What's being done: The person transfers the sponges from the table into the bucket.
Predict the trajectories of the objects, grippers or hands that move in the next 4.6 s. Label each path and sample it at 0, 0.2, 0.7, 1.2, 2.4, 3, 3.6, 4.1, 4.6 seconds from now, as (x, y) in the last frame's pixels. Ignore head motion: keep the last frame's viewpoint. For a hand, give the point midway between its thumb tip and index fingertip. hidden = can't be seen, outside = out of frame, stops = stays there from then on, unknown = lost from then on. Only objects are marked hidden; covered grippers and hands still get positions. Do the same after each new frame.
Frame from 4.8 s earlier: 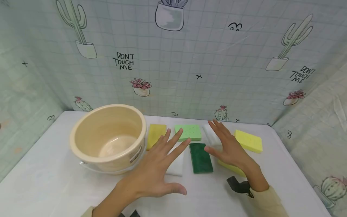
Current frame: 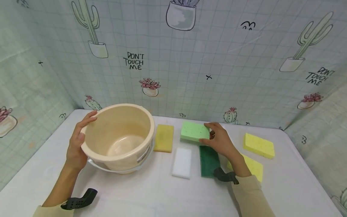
light green sponge: (195, 132) (193, 131) (190, 125) (182, 116) (131, 115) (119, 123) stops
right hand: (201, 133) (200, 132) (197, 128) (189, 119) (141, 116) (128, 122) stops

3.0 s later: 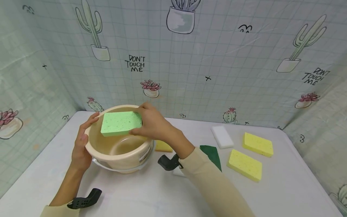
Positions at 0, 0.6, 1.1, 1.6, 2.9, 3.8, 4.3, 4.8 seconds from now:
light green sponge: (121, 124) (120, 124) (120, 125) (120, 124) (128, 143) stops
right hand: (130, 123) (128, 122) (128, 123) (128, 123) (129, 121) (154, 119) (174, 125) (193, 132)

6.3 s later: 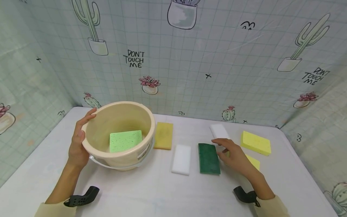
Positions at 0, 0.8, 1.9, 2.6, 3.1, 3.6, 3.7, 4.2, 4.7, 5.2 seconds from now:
dark green scouring pad: (209, 159) (208, 160) (205, 166) (206, 168) (208, 168) (209, 168) (210, 168) (210, 159) (197, 144) (184, 134)
right hand: (215, 148) (211, 153) (206, 163) (210, 165) (213, 166) (214, 164) (214, 164) (214, 159) (206, 148) (190, 136)

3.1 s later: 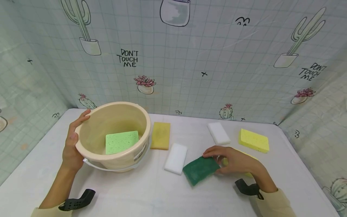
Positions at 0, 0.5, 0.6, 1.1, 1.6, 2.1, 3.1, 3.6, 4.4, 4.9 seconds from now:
dark green scouring pad: (201, 170) (202, 168) (202, 167) (201, 160) (192, 146) (174, 133) (129, 124) (115, 128) (113, 125) (113, 124)
right hand: (210, 166) (211, 164) (212, 163) (211, 158) (202, 147) (186, 136) (142, 124) (127, 126) (121, 123) (121, 122)

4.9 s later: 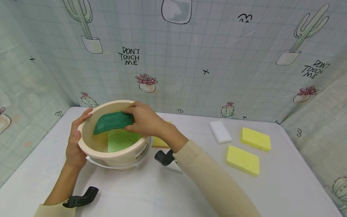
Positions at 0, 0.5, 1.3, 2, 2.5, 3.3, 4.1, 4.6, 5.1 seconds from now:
dark green scouring pad: (114, 122) (119, 133) (126, 138) stops
mustard yellow sponge: (159, 142) (159, 142) (159, 142) (159, 142) (159, 142) (159, 142) (162, 131) (165, 132) (166, 135)
right hand: (122, 120) (122, 121) (143, 116) (167, 124) (164, 130) (169, 131) (169, 131) (175, 128) (175, 130)

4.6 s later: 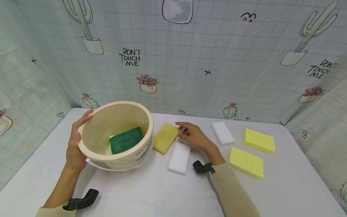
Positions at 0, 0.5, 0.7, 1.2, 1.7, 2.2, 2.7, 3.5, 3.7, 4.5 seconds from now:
mustard yellow sponge: (165, 138) (166, 141) (167, 142) (168, 144) (170, 138) (170, 138) (170, 137) (171, 129) (172, 125) (172, 113)
right hand: (176, 130) (176, 131) (175, 133) (174, 136) (177, 135) (178, 137) (179, 138) (183, 129) (184, 127) (187, 114)

